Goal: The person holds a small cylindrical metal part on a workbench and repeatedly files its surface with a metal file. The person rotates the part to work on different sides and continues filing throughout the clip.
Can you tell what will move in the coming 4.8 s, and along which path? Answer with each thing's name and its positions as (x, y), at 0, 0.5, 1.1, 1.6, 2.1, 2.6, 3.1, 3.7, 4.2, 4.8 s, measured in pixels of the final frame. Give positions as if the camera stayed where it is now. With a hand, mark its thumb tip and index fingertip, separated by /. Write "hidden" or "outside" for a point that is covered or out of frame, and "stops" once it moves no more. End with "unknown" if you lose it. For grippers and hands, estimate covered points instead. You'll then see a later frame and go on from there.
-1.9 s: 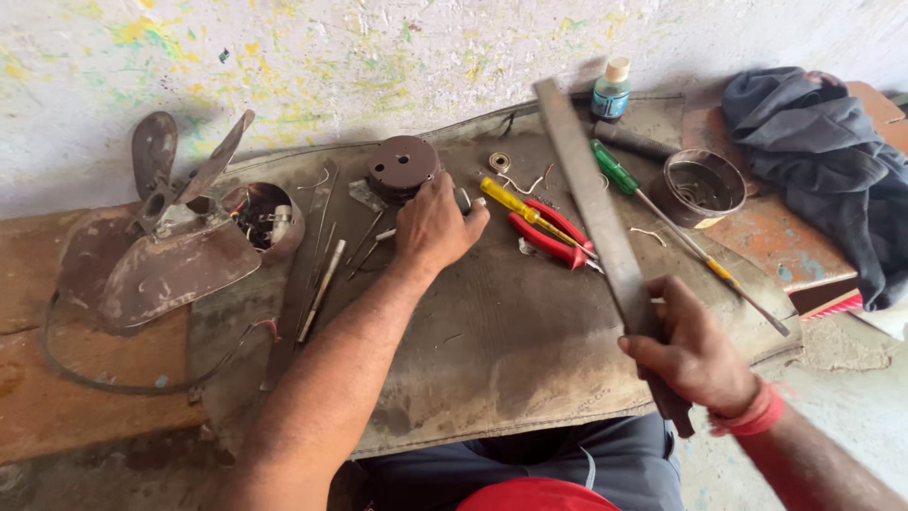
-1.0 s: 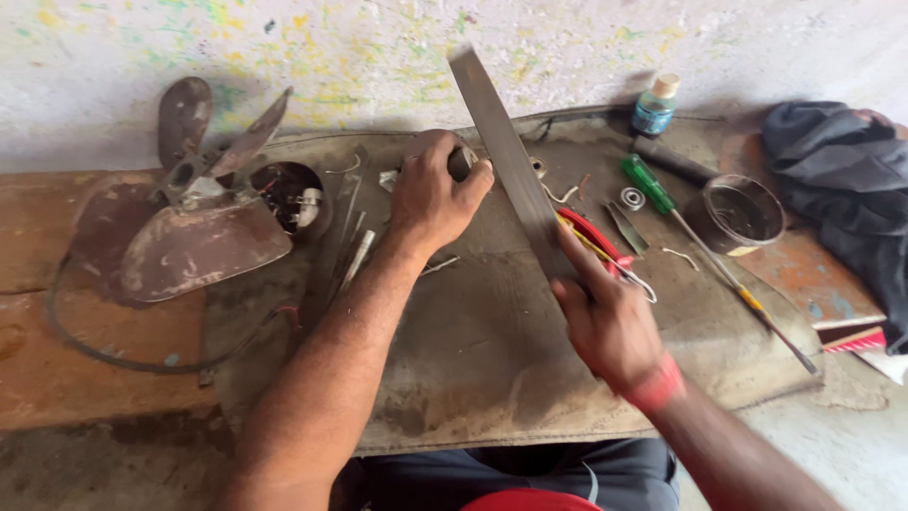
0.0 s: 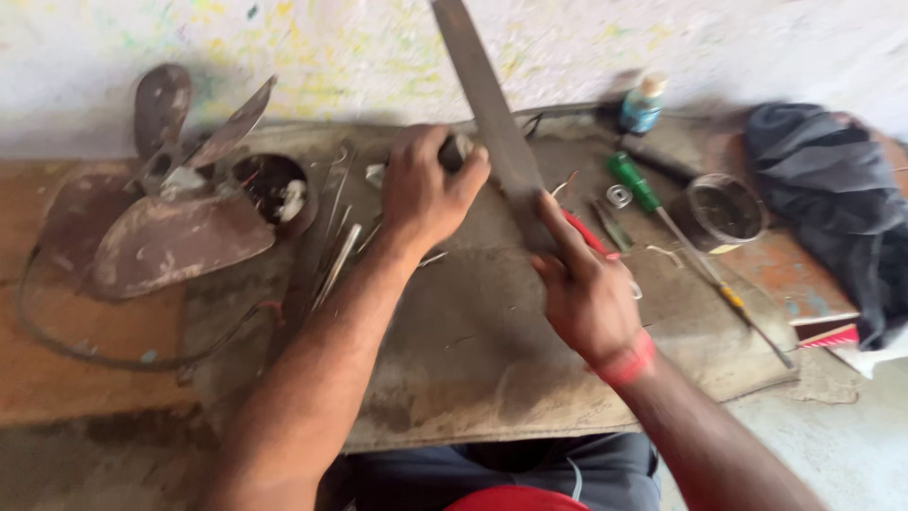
flat metal file: (511, 156) (507, 169) (569, 221) (560, 272) (548, 250) (546, 251) (571, 173) (584, 279) (512, 151) (519, 176)
cylindrical metal rotor with shaft: (445, 156) (456, 172) (447, 157) (443, 161) (454, 162) (462, 162) (458, 159) (457, 165) (463, 170) (464, 172)
left hand: (483, 156)/(458, 160) (488, 166)/(460, 132) (483, 154)/(458, 151) (477, 161)/(456, 169) (488, 160)/(453, 135) (496, 158)/(462, 120) (497, 158)/(466, 120) (494, 161)/(466, 154) (500, 169)/(472, 155) (497, 173)/(467, 138)
right hand: (540, 264)/(550, 203) (528, 244)/(536, 185) (602, 318)/(608, 265) (590, 334)/(593, 282) (570, 321)/(571, 265) (569, 325)/(573, 267) (590, 241)/(586, 195) (619, 357)/(619, 307) (543, 236)/(542, 186) (547, 256)/(547, 207)

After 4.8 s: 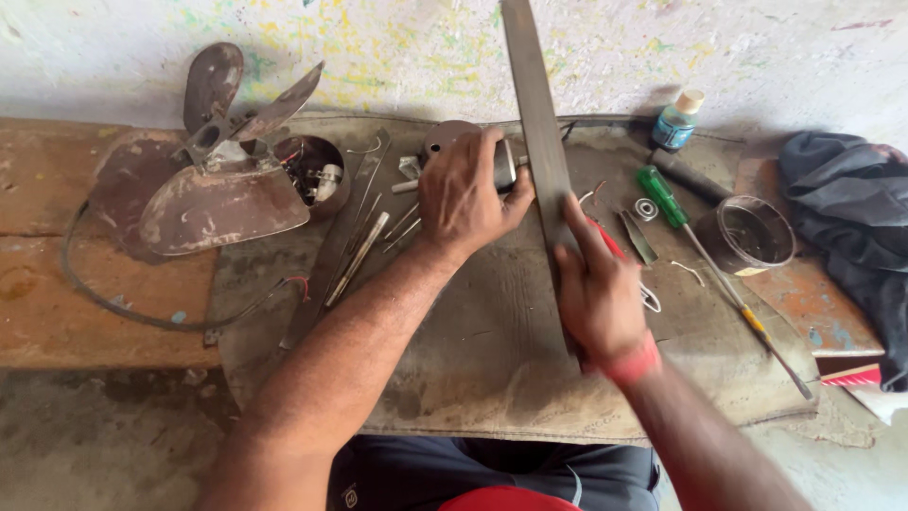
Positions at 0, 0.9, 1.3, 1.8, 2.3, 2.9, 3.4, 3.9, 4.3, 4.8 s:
flat metal file: (549, 173) (608, 238) (593, 300) (555, 226) (560, 194) (623, 185) (587, 260) (560, 234) (557, 245) (559, 266)
cylindrical metal rotor with shaft: (492, 166) (488, 161) (487, 164) (487, 163) (501, 161) (488, 145) (476, 172) (477, 200) (462, 190) (457, 173)
left hand: (526, 169)/(499, 132) (522, 162)/(497, 139) (520, 163)/(499, 149) (523, 167)/(498, 145) (530, 167)/(508, 123) (520, 147)/(500, 114) (515, 179)/(485, 165) (505, 210)/(479, 164) (492, 190)/(468, 171) (484, 173)/(467, 155)
right hand: (570, 256)/(575, 206) (633, 331)/(643, 275) (620, 375)/(623, 322) (575, 307)/(582, 254) (582, 281)/(591, 229) (623, 269)/(633, 224) (604, 334)/(614, 289) (580, 297)/(586, 251) (579, 312)/(587, 262) (588, 341)/(594, 286)

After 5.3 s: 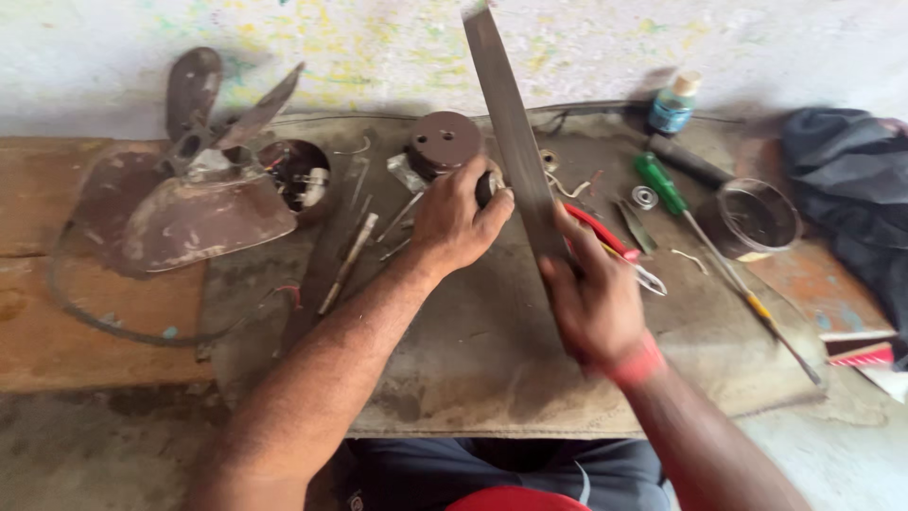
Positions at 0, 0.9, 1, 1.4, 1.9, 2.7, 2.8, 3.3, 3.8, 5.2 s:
flat metal file: (528, 179) (566, 217) (566, 220) (577, 243) (555, 234) (537, 240) (531, 236) (517, 242) (542, 287) (540, 254)
cylindrical metal rotor with shaft: (477, 190) (470, 181) (465, 185) (461, 211) (460, 216) (451, 198) (445, 192) stops
left hand: (510, 191)/(497, 179) (501, 184)/(474, 156) (497, 183)/(469, 167) (493, 212)/(466, 174) (483, 234)/(485, 195) (485, 201)/(465, 181) (470, 186)/(460, 183) (463, 182)/(457, 181) (470, 187)/(444, 130) (467, 194)/(445, 124)
right hand: (551, 265)/(561, 210) (563, 281)/(573, 224) (564, 290)/(575, 230) (604, 294)/(558, 252) (566, 291)/(545, 250) (561, 295)/(542, 254) (559, 297)/(537, 257) (542, 309)/(543, 239) (569, 354)/(572, 283) (568, 287)/(521, 251)

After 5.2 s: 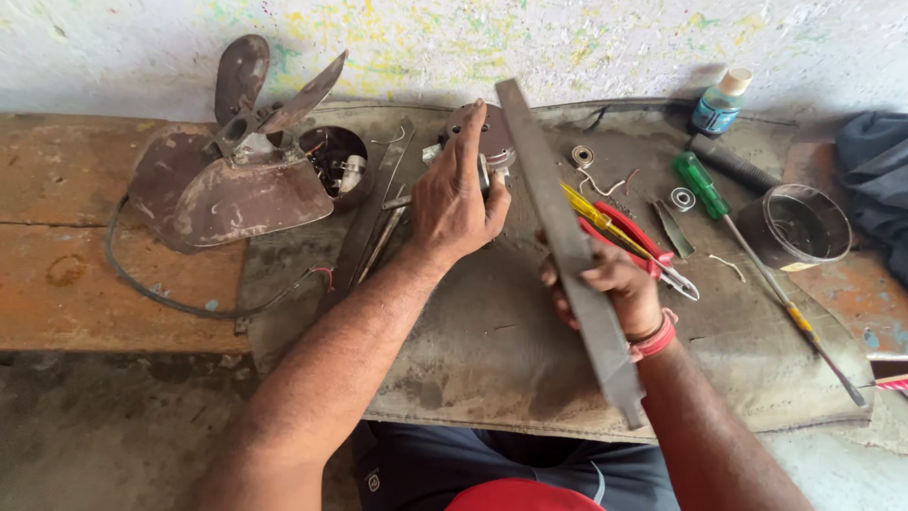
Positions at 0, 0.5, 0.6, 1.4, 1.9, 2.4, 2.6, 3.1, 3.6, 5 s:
flat metal file: (565, 241) (538, 236) (536, 240) (555, 285) (557, 273) (547, 285) (540, 189) (585, 265) (571, 306) (550, 205)
left hand: (493, 179)/(473, 106) (489, 178)/(460, 99) (489, 175)/(457, 97) (506, 181)/(471, 105) (499, 191)/(469, 109) (500, 181)/(481, 114) (509, 184)/(516, 146) (494, 171)/(454, 92) (493, 170)/(454, 90) (520, 201)/(536, 172)
right hand: (592, 275)/(545, 237) (546, 286)/(553, 226) (543, 286)/(552, 224) (563, 330)/(578, 252) (569, 322)/(580, 244) (549, 330)/(568, 253) (540, 210)/(554, 149) (593, 318)/(610, 252) (581, 358)/(592, 292) (557, 192)/(555, 150)

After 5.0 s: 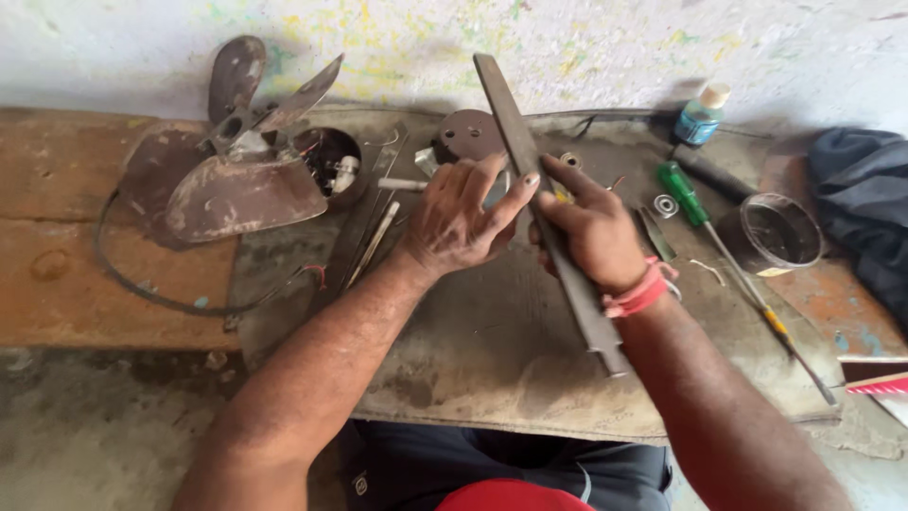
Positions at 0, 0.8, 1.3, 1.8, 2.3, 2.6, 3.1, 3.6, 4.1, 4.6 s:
flat metal file: (543, 210) (565, 316) (542, 277) (563, 216) (567, 233) (568, 234) (560, 238) (540, 240) (559, 296) (535, 272)
cylindrical metal rotor with shaft: (481, 189) (463, 180) (464, 178) (485, 190) (488, 196) (491, 213) (480, 211) (466, 177) stops
left hand: (514, 205)/(531, 177) (490, 178)/(451, 96) (490, 182)/(447, 97) (521, 195)/(508, 142) (524, 217)/(496, 180) (513, 245)/(492, 189) (509, 214)/(494, 181) (492, 173)/(479, 162) (490, 182)/(482, 161) (494, 186)/(469, 103)
right hand: (550, 197)/(548, 157) (580, 366)/(586, 302) (551, 311)/(561, 244) (565, 210)/(556, 169) (571, 263)/(584, 209) (572, 260)/(582, 212) (563, 268)/(574, 215) (551, 286)/(557, 226) (572, 337)/(576, 270) (544, 308)/(559, 244)

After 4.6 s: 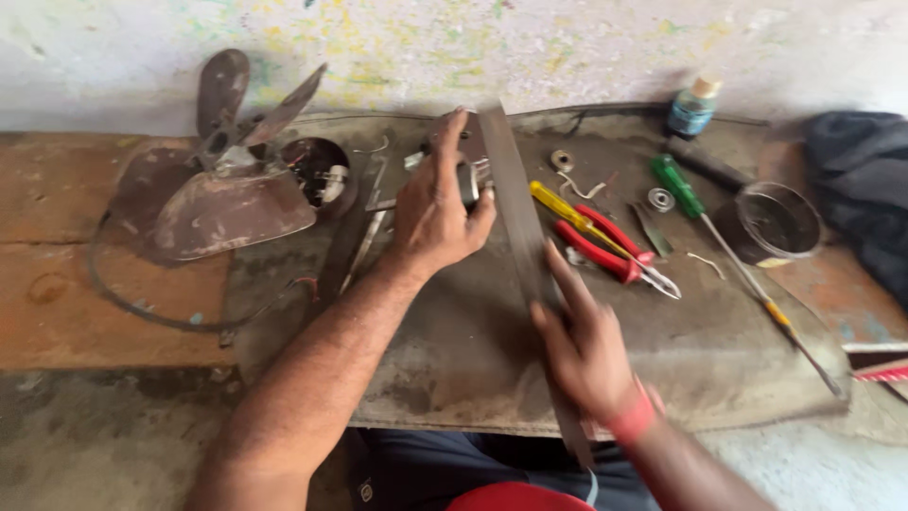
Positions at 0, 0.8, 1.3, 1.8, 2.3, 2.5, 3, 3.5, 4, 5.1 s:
flat metal file: (532, 277) (568, 274) (552, 306) (514, 207) (524, 225) (549, 289) (576, 239) (551, 266) (533, 261) (596, 254)
cylindrical metal rotor with shaft: (458, 186) (462, 196) (450, 188) (457, 189) (465, 202) (476, 200) (464, 182) (448, 184) (451, 188) (467, 194)
left hand: (487, 192)/(455, 112) (490, 194)/(463, 126) (475, 188)/(437, 114) (479, 192)/(436, 112) (493, 206)/(468, 129) (497, 201)/(479, 134) (489, 182)/(454, 113) (471, 179)/(424, 107) (473, 190)/(442, 122) (492, 192)/(460, 124)
right hand: (543, 313)/(555, 247) (575, 309)/(587, 253) (571, 353)/(575, 293) (528, 255)/(535, 192) (537, 261)/(548, 201) (562, 325)/(568, 262) (581, 285)/(593, 232) (570, 316)/(572, 259) (547, 298)/(554, 237) (609, 307)/(621, 249)

